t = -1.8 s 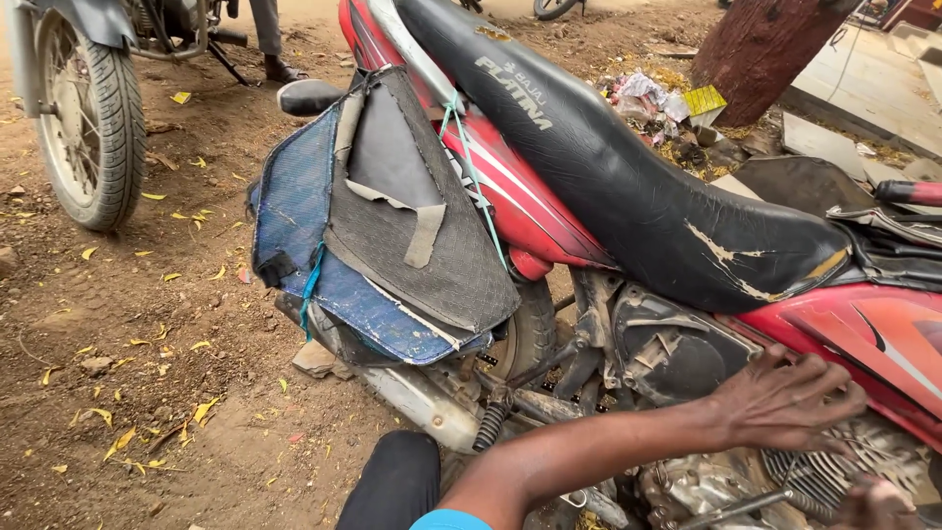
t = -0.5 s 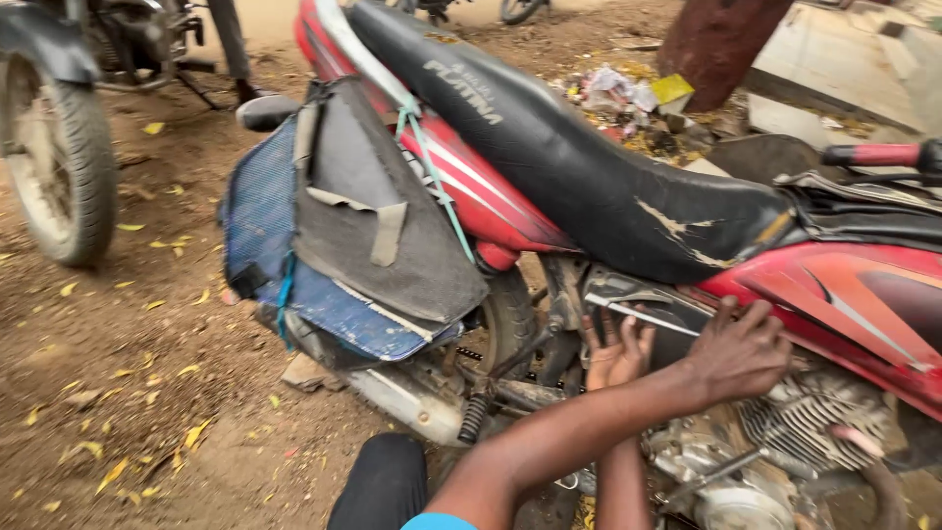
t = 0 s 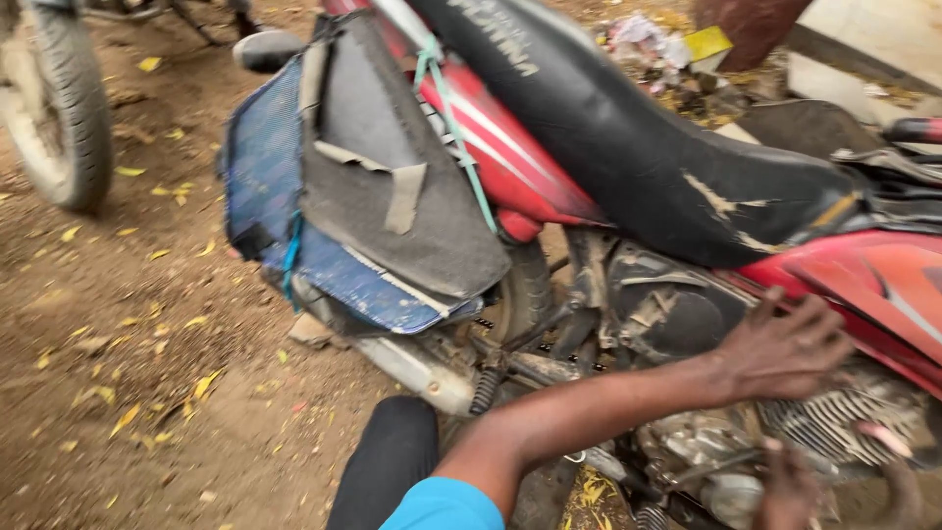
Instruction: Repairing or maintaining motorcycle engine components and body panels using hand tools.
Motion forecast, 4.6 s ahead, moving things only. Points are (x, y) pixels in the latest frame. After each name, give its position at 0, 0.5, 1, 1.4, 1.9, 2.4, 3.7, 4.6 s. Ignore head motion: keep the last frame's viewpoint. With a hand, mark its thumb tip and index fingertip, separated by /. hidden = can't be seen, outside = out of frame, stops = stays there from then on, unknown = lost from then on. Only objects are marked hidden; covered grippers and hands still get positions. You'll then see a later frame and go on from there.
metal T-handle socket wrench: (739, 298) (785, 286) (697, 306) (722, 338) (686, 301) (653, 266) (636, 347) (887, 351)
left hand: (854, 388)/(833, 340) (831, 378)/(852, 361) (803, 352)/(785, 346) unknown
right hand: (774, 442)/(777, 440) (773, 258)/(768, 215) (855, 426)/(869, 418) (685, 348)/(700, 324) unknown

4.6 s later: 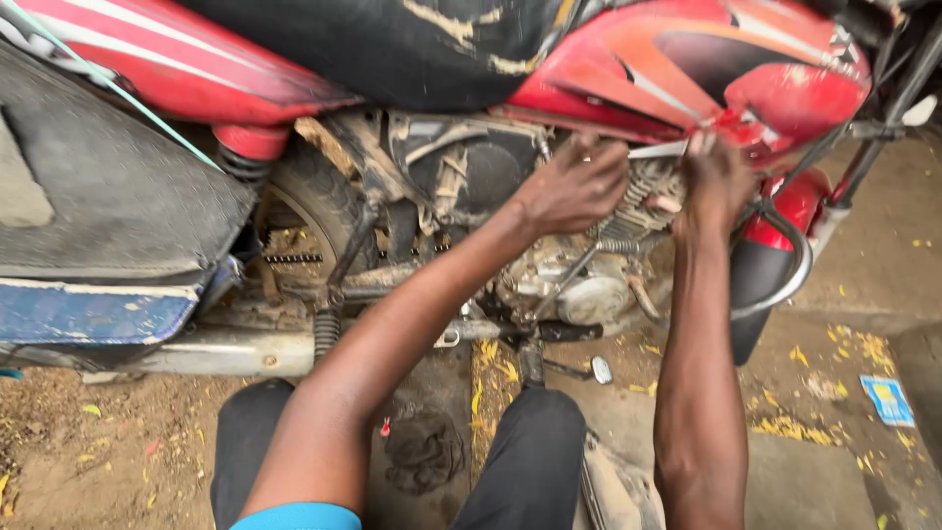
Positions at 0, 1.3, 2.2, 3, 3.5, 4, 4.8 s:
metal T-handle socket wrench: (651, 152) hidden hidden (572, 126) (513, 217) hidden hidden
left hand: (611, 189)/(607, 169) (614, 188)/(636, 158) (618, 181)/(613, 165) (603, 204)/(593, 192) (611, 181)/(606, 159) (634, 192)/(617, 149) (628, 185)/(637, 165)
right hand: (688, 142)/(701, 127) (624, 244)/(622, 238) (523, 253)/(527, 237) (604, 70)/(608, 21) (605, 240)/(608, 225) (541, 271)/(537, 259) (663, 240)/(672, 226)

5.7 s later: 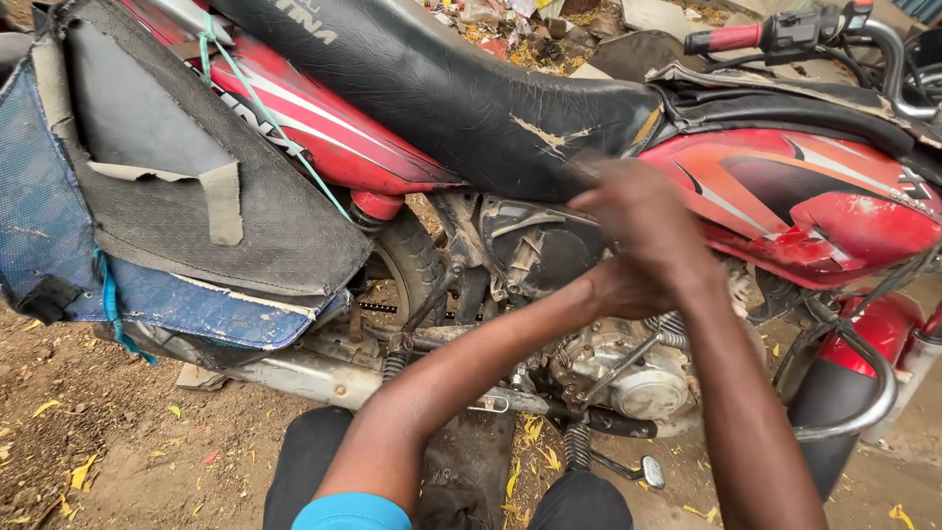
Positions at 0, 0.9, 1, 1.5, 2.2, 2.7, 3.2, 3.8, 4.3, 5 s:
metal T-handle socket wrench: hidden hidden hidden (615, 253) (636, 238) (654, 225) hidden hidden hidden hidden
left hand: (673, 298)/(694, 284) (695, 282)/(664, 262) (696, 277)/(663, 260) (642, 326)/(649, 312) (685, 275)/(663, 254) (665, 303)/(667, 289) (652, 257)/(639, 248) (672, 301)/(667, 271) (651, 292)/(673, 249) (679, 279)/(659, 248)
right hand: (604, 211)/(596, 178) (581, 323)/(592, 311) (585, 326)/(586, 313) (659, 228)/(652, 192) (543, 320)/(547, 318) (704, 205)/(702, 186) (634, 309)/(641, 289) (712, 302)/(709, 294) (563, 304)/(557, 270) (593, 339)/(581, 326)

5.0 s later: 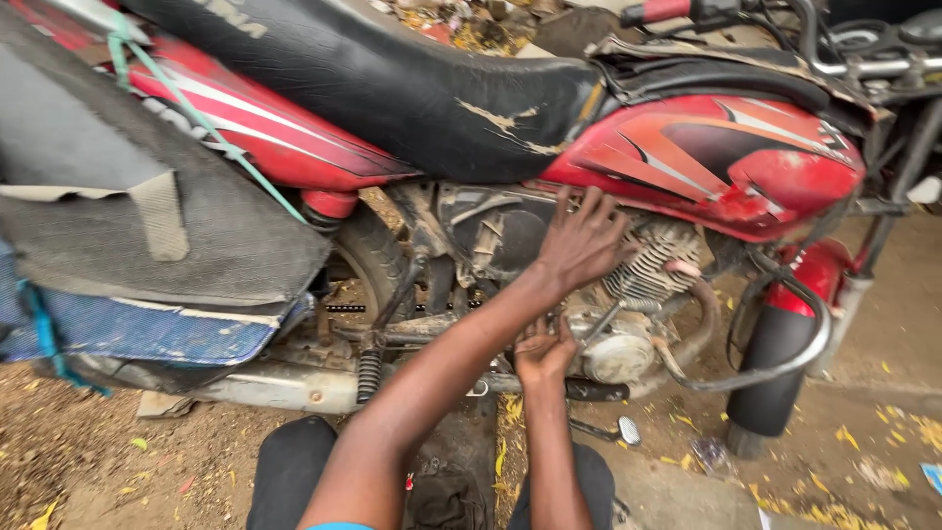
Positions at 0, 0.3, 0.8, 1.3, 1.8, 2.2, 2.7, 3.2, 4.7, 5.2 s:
metal T-handle socket wrench: hidden (595, 213) (583, 318) hidden hidden hidden hidden hidden hidden hidden
left hand: (635, 246)/(614, 219) (591, 275)/(605, 249) (583, 290)/(606, 256) (604, 281)/(587, 265) (648, 306)/(654, 290) (621, 228)/(625, 214) (619, 216)/(610, 196) (622, 201)/(604, 189) (637, 223)/(619, 201) (641, 231)/(650, 211)
right hand: (563, 315)/(552, 304) (676, 245)/(697, 236) (558, 328)/(555, 303) (523, 315)/(504, 301) (597, 328)/(601, 304) (552, 176)/(541, 143) (663, 249)/(641, 233) (629, 273)/(595, 254) (660, 267)/(625, 254) (639, 254)/(608, 225)

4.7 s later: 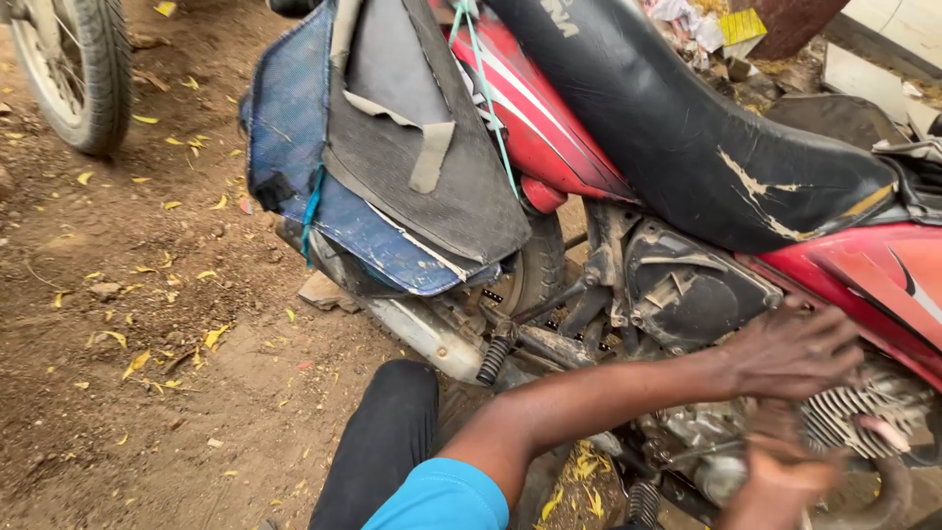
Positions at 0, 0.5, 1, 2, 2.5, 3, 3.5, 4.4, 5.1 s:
metal T-handle socket wrench: hidden hidden hidden hidden (775, 368) (709, 358) (645, 383) (583, 410) (540, 393)
left hand: (854, 389)/(840, 353) (856, 401)/(879, 386) (855, 391)/(842, 373) (821, 388)/(832, 378) (815, 433)/(816, 421) (720, 433)/(716, 402) (616, 386)/(621, 375) (567, 414)/(567, 409) (524, 397)/(520, 377)
right hand: (847, 448)/(805, 408) (875, 437)/(837, 381) (731, 422)/(704, 406) (932, 415)/(907, 387) (797, 480)/(786, 459) (770, 371)/(767, 351) (701, 375)/(705, 361) (691, 432)/(686, 424) (750, 300)/(753, 282)

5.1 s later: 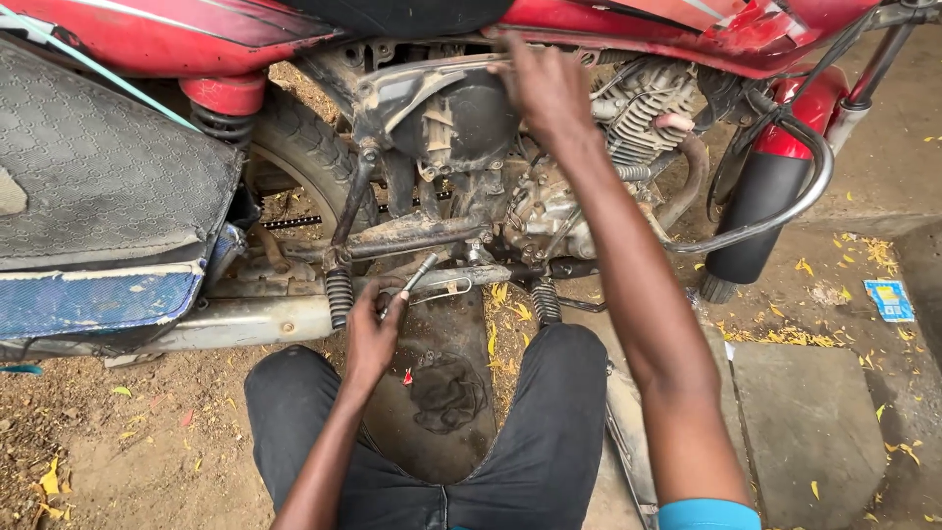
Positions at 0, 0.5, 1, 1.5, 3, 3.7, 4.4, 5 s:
metal T-handle socket wrench: (409, 284) (400, 282) (396, 274) (401, 268) (418, 273) (421, 295) (409, 268) (405, 259)
dusty black air filter cover: (449, 115) (450, 125) (456, 112) (445, 108) (431, 118) (426, 105) (427, 93) (443, 63)
left hand: (398, 300)/(383, 285) (388, 294)/(386, 281) (393, 275)/(389, 258) (384, 285)/(386, 253) (410, 293)/(403, 288) (410, 318)/(413, 308) (399, 285)/(393, 289) (384, 277)/(384, 256)
right hand: (514, 65)/(506, 44) (518, 84)/(519, 64) (533, 77)/(533, 57) (537, 92)/(525, 62) (515, 152)/(519, 139) (509, 162)/(513, 140) (502, 139)/(513, 117) (509, 58)/(525, 36)

